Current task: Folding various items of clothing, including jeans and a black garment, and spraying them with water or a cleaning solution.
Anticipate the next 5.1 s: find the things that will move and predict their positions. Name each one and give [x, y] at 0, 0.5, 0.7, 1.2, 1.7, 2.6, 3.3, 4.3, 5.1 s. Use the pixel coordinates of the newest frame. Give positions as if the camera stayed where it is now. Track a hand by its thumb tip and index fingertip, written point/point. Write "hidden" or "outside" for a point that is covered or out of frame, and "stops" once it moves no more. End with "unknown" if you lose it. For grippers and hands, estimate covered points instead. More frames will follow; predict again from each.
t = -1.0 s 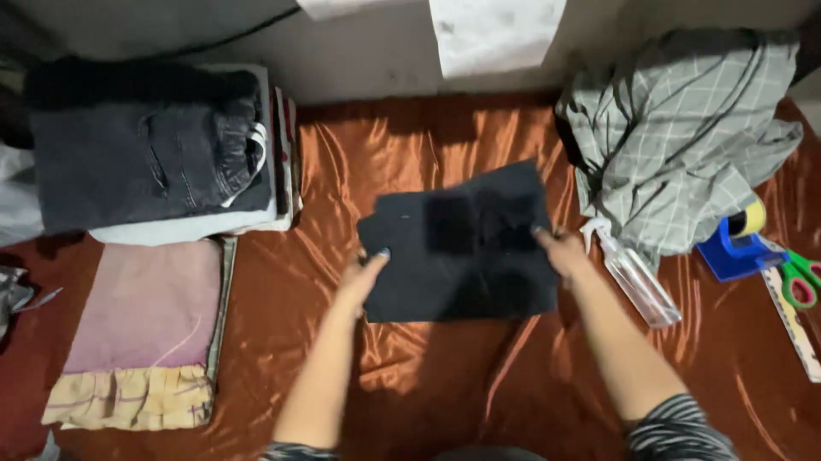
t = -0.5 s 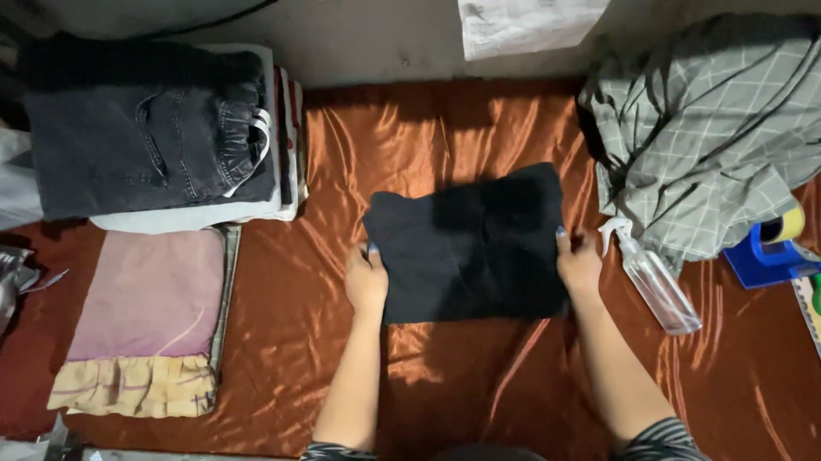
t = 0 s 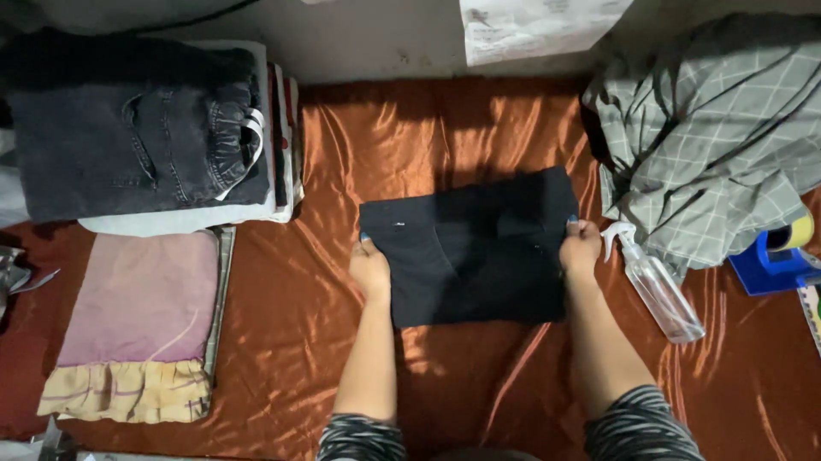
folded black garment: [470, 254] [466, 254] [458, 255] [452, 254] [465, 257] [465, 257] [451, 291] [56, 149] [124, 139]
left hand: [363, 234]/[367, 241] [509, 231]/[496, 207] [500, 233]/[498, 224] [490, 262]/[497, 255] [444, 269]/[424, 232] [400, 279]/[373, 251] [365, 310]/[373, 298] [89, 121]/[45, 78] [177, 109]/[153, 70]
right hand: [570, 217]/[572, 223] [530, 236]/[546, 221] [541, 230]/[550, 219] [557, 258]/[548, 246] [481, 273]/[487, 237] [515, 284]/[509, 272] [535, 283]/[526, 273] [186, 122]/[202, 70] [208, 121]/[229, 91]

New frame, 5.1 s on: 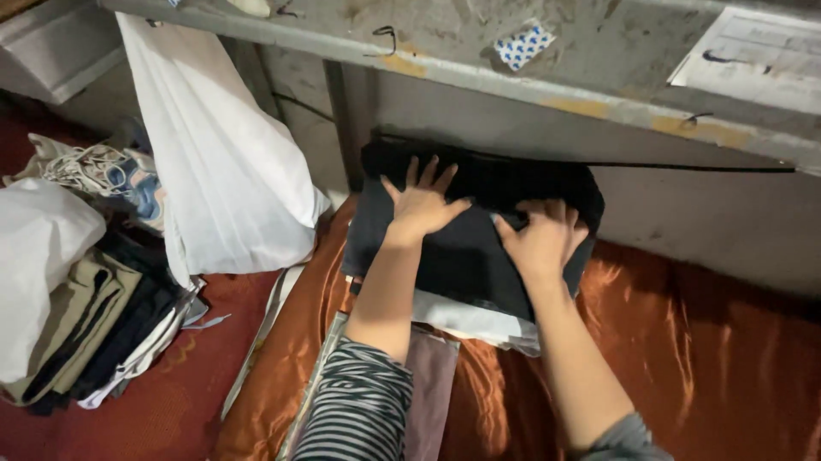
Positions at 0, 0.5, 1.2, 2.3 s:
left hand: [467, 205]/[452, 167] [470, 203]/[454, 166] [476, 240]/[463, 199] outside
right hand: [500, 224]/[527, 206] [541, 258]/[573, 231] [482, 223]/[500, 193] outside

